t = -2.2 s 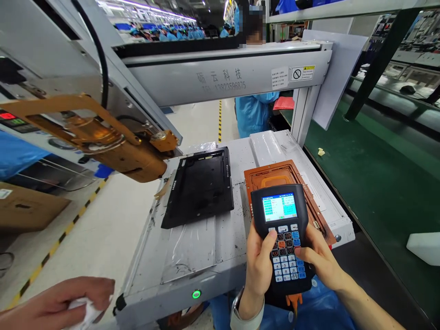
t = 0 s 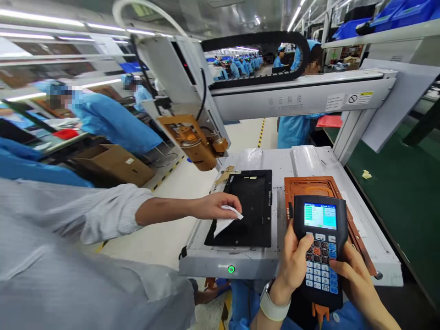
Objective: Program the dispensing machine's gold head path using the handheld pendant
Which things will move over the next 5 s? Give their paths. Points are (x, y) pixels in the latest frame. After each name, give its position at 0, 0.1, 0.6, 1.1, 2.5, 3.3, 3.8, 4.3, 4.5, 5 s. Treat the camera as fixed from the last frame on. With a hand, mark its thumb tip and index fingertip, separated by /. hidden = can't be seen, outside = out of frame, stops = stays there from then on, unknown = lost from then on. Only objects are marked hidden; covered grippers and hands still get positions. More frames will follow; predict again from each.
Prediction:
left hand: (311, 232)/(310, 219) (311, 233)/(311, 219) (313, 233)/(313, 215) (312, 233)/(312, 216) (310, 237)/(304, 216) (308, 234)/(304, 216) (320, 247)/(306, 215) stops
right hand: (329, 256)/(323, 238) (330, 254)/(324, 236) (331, 251)/(323, 234) (330, 253)/(324, 233) (332, 242)/(317, 237) (332, 238)/(315, 235) (328, 242)/(318, 236) (328, 244)/(317, 237) (328, 245)/(318, 238) (328, 251)/(321, 239)

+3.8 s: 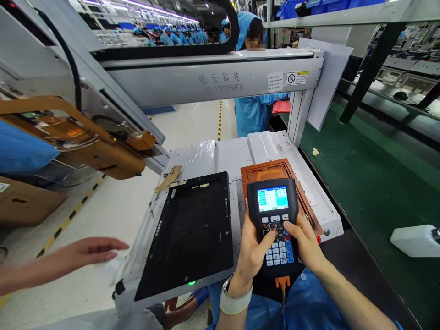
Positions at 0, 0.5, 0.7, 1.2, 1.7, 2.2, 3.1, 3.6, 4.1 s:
left hand: (274, 227)/(262, 200) (275, 227)/(265, 205) stops
right hand: (282, 220)/(275, 216) (282, 221)/(275, 218) (283, 222)/(276, 218) (283, 227)/(278, 218) (283, 227)/(277, 217) (287, 228)/(278, 215) (285, 231)/(277, 218) (285, 230)/(276, 219) (283, 218)/(275, 219)

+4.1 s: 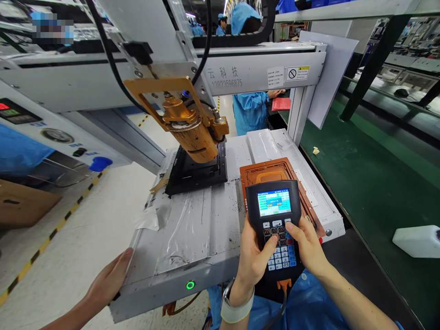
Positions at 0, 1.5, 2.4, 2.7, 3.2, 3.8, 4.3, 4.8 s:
left hand: (274, 232)/(266, 208) (275, 232)/(266, 207) (275, 232)/(265, 207) (275, 232)/(265, 207) (274, 232)/(265, 207) (275, 232)/(265, 205) (266, 224)/(265, 205) (265, 221)/(263, 203)

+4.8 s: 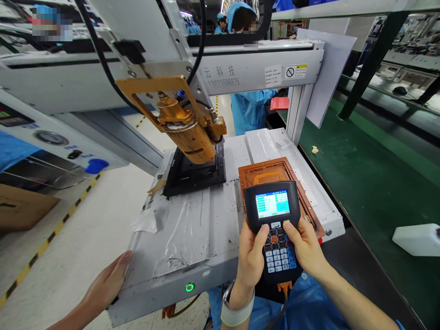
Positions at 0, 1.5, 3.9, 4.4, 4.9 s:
black handheld teach pendant: (276, 231) (280, 232) (273, 221) stops
right hand: (283, 219)/(273, 220) (286, 217)/(278, 215) (303, 202)/(297, 223) (302, 203)/(294, 219) (303, 204)/(291, 212)

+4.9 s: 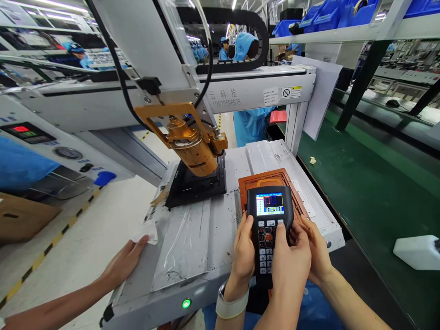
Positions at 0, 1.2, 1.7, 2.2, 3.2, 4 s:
black handheld teach pendant: (270, 233) (272, 242) (275, 243) (277, 237) (276, 240) (275, 240)
left hand: (265, 224)/(267, 205) (247, 216)/(257, 205) (252, 203)/(263, 201) (254, 203)/(265, 197) (253, 207)/(262, 202) (252, 208)/(261, 202)

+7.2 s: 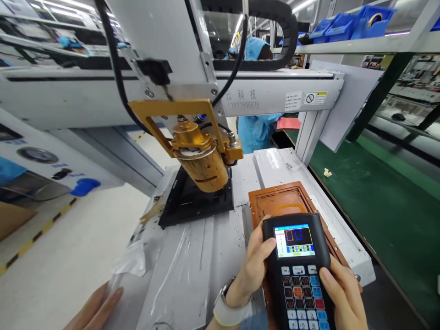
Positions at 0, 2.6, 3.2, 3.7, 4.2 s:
black handheld teach pendant: (299, 280) (299, 279) (299, 278) (301, 264) (302, 264)
left hand: (271, 236)/(277, 220) (268, 240)/(272, 213) (270, 242)/(268, 210) (281, 236)/(283, 212) (292, 252)/(280, 207)
right hand: (320, 294)/(315, 263) (319, 284)/(316, 259) (323, 267)/(313, 254) (322, 253)/(314, 240) (318, 257)/(313, 232)

